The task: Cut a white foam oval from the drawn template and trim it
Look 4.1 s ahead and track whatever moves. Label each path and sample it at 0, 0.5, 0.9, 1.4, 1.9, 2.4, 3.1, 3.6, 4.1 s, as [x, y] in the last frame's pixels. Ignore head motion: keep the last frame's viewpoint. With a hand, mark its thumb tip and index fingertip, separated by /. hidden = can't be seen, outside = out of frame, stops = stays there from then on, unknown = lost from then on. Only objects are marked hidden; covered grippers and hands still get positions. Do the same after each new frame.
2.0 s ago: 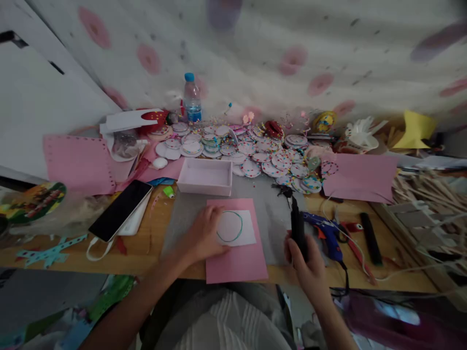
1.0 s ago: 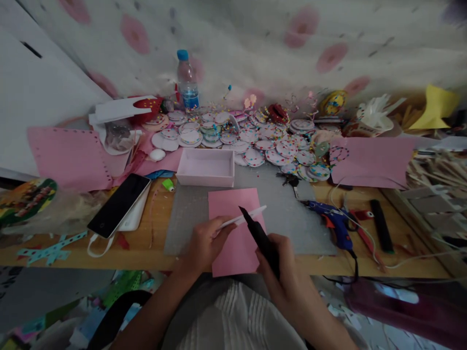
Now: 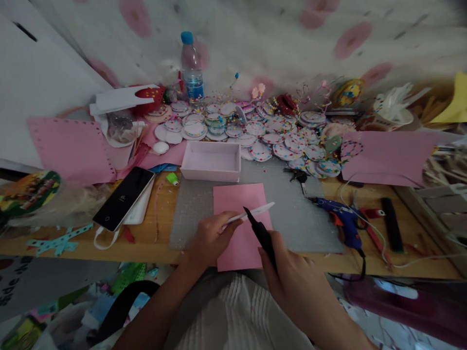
white foam piece with green drawn oval: [248, 214] [248, 216] [248, 217] [240, 220] [253, 249] [234, 242] [238, 217] [234, 213] [233, 213]
black utility knife: [265, 240] [261, 237] [260, 237] [308, 220] [309, 254] [315, 255] [280, 215] [278, 212] [266, 212]
left hand: [240, 221]/[244, 216] [240, 222]/[244, 218] [241, 223]/[243, 217] [232, 215]/[232, 210] [240, 240]/[232, 217] [236, 219]/[236, 218] [253, 249]/[234, 202] [229, 238]/[226, 193] [234, 232]/[226, 194]
right hand: [264, 251]/[263, 244] [268, 252]/[263, 252] [268, 254]/[264, 252] [294, 222]/[297, 223] [285, 247]/[292, 236] [305, 239]/[300, 234] [274, 207]/[273, 214] [277, 220]/[272, 204] [276, 225]/[262, 201]

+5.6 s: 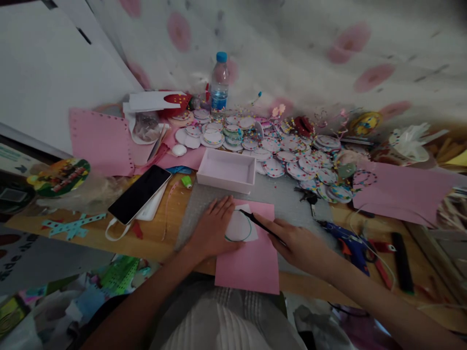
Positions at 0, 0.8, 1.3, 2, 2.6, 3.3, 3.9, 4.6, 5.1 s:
white foam piece with green drawn oval: [238, 225] [238, 224] [238, 224] [238, 222] [238, 223] [250, 254] [247, 268] [246, 223] [238, 230]
black utility knife: [266, 228] [261, 224] [267, 229] [266, 237] [270, 257] [297, 239] [294, 242] [296, 241] [286, 234]
left hand: [242, 244]/[237, 205] [242, 243]/[236, 203] [242, 241]/[235, 204] [242, 241]/[236, 203] [243, 240]/[237, 204] [257, 259]/[238, 216] [241, 256]/[242, 252] [245, 221]/[239, 223] [239, 237]/[238, 211]
right hand: [273, 234]/[254, 214] [277, 235]/[253, 212] [283, 243]/[259, 217] [281, 256]/[262, 223] [277, 269]/[266, 236] [278, 249]/[280, 236] [282, 247]/[277, 235] [290, 252]/[287, 246] [286, 249]/[282, 224]

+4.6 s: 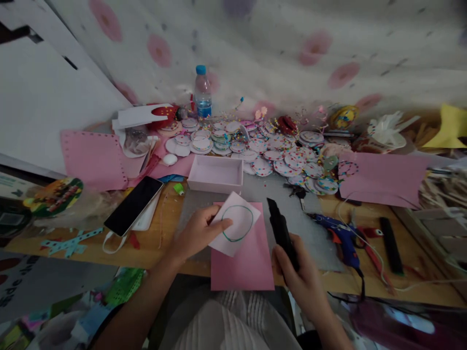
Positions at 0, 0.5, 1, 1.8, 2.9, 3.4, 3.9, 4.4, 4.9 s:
black utility knife: [282, 235] [275, 230] [269, 235] [268, 233] [264, 248] [265, 255] [298, 251] [272, 251] [253, 248]
left hand: [233, 222]/[230, 224] [231, 238]/[229, 213] [239, 256]/[233, 214] [241, 264]/[233, 213] [242, 264]/[232, 214] [240, 263]/[232, 214] [245, 258]/[232, 210] [245, 254]/[229, 205] [240, 253]/[229, 206]
right hand: [277, 246]/[276, 241] [276, 244]/[271, 221] [274, 240]/[259, 220] [275, 238]/[258, 218] [271, 257]/[257, 228] [271, 264]/[260, 233] [299, 265]/[291, 233] [274, 260]/[261, 233] [257, 256]/[245, 231]

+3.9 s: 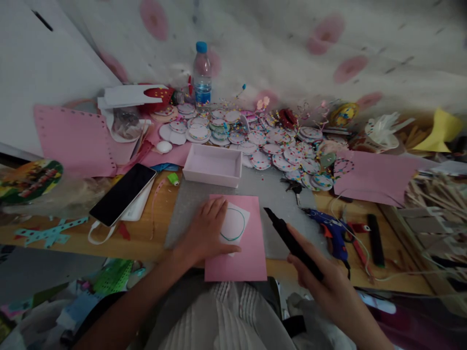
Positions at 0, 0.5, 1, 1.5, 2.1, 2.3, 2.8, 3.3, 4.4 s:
white foam piece with green drawn oval: [231, 225] [235, 215] [235, 215] [235, 215] [235, 214] [235, 214] [235, 214] [235, 215] [233, 222]
black utility knife: [294, 245] [268, 244] [249, 241] [246, 244] [246, 244] [246, 244] [244, 237] [247, 239] [243, 240]
right hand: [294, 258]/[288, 227] [270, 253]/[258, 227] [253, 249]/[241, 224] [250, 251]/[239, 227] [250, 251]/[239, 226] [251, 251]/[239, 227] [258, 260]/[236, 226] [267, 266]/[241, 231] [260, 260]/[237, 228]

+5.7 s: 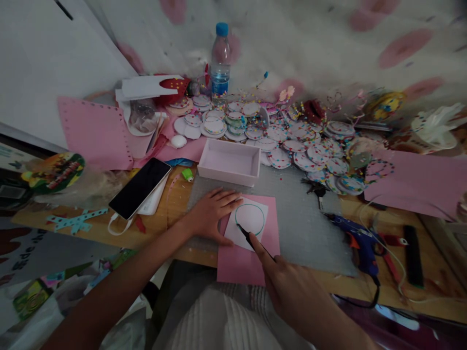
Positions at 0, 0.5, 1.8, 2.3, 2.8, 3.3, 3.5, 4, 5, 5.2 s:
white foam piece with green drawn oval: [247, 223] [248, 223] [246, 225] [250, 215] stops
black utility knife: [258, 245] [263, 246] hidden [370, 242] [373, 265] [327, 243] [297, 245] [279, 262] [280, 271] [282, 273]
left hand: [234, 246]/[244, 202] [234, 246]/[245, 202] [230, 246]/[246, 203] [233, 221]/[246, 199] unknown
right hand: [280, 278]/[252, 235] [291, 274]/[258, 236] unknown

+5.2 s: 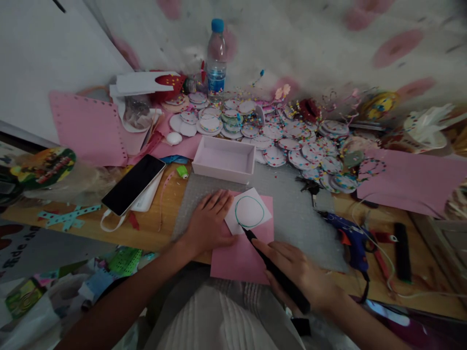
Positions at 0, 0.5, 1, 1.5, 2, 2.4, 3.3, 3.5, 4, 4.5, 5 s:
black utility knife: [273, 268] [298, 252] [268, 257] [267, 261] [276, 263] [282, 265] [328, 256] [321, 261] [296, 257] [273, 258] [272, 252]
left hand: [238, 236]/[233, 198] [228, 238]/[243, 198] stops
right hand: [273, 269]/[254, 242] [290, 246]/[283, 236] [253, 245]/[245, 230] [255, 246]/[242, 234] [261, 248]/[245, 241] [265, 249]/[250, 243] [304, 245]/[299, 232] [297, 246]/[295, 232] [275, 239]/[275, 226] [256, 243]/[252, 226] [256, 239]/[249, 223]

